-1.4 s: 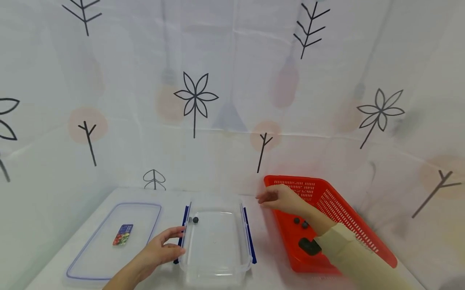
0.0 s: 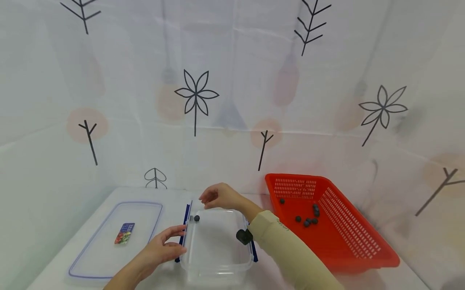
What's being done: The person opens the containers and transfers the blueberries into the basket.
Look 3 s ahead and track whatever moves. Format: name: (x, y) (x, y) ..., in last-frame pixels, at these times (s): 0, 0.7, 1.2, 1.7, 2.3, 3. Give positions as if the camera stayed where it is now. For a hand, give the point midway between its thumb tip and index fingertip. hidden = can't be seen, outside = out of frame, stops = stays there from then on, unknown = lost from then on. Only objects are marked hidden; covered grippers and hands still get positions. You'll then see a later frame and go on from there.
blueberry: (197, 218) (196, 219) (195, 224) (196, 209) (227, 199) hidden
right hand: (208, 206) (204, 218) (204, 225) (204, 211) (235, 202) unknown

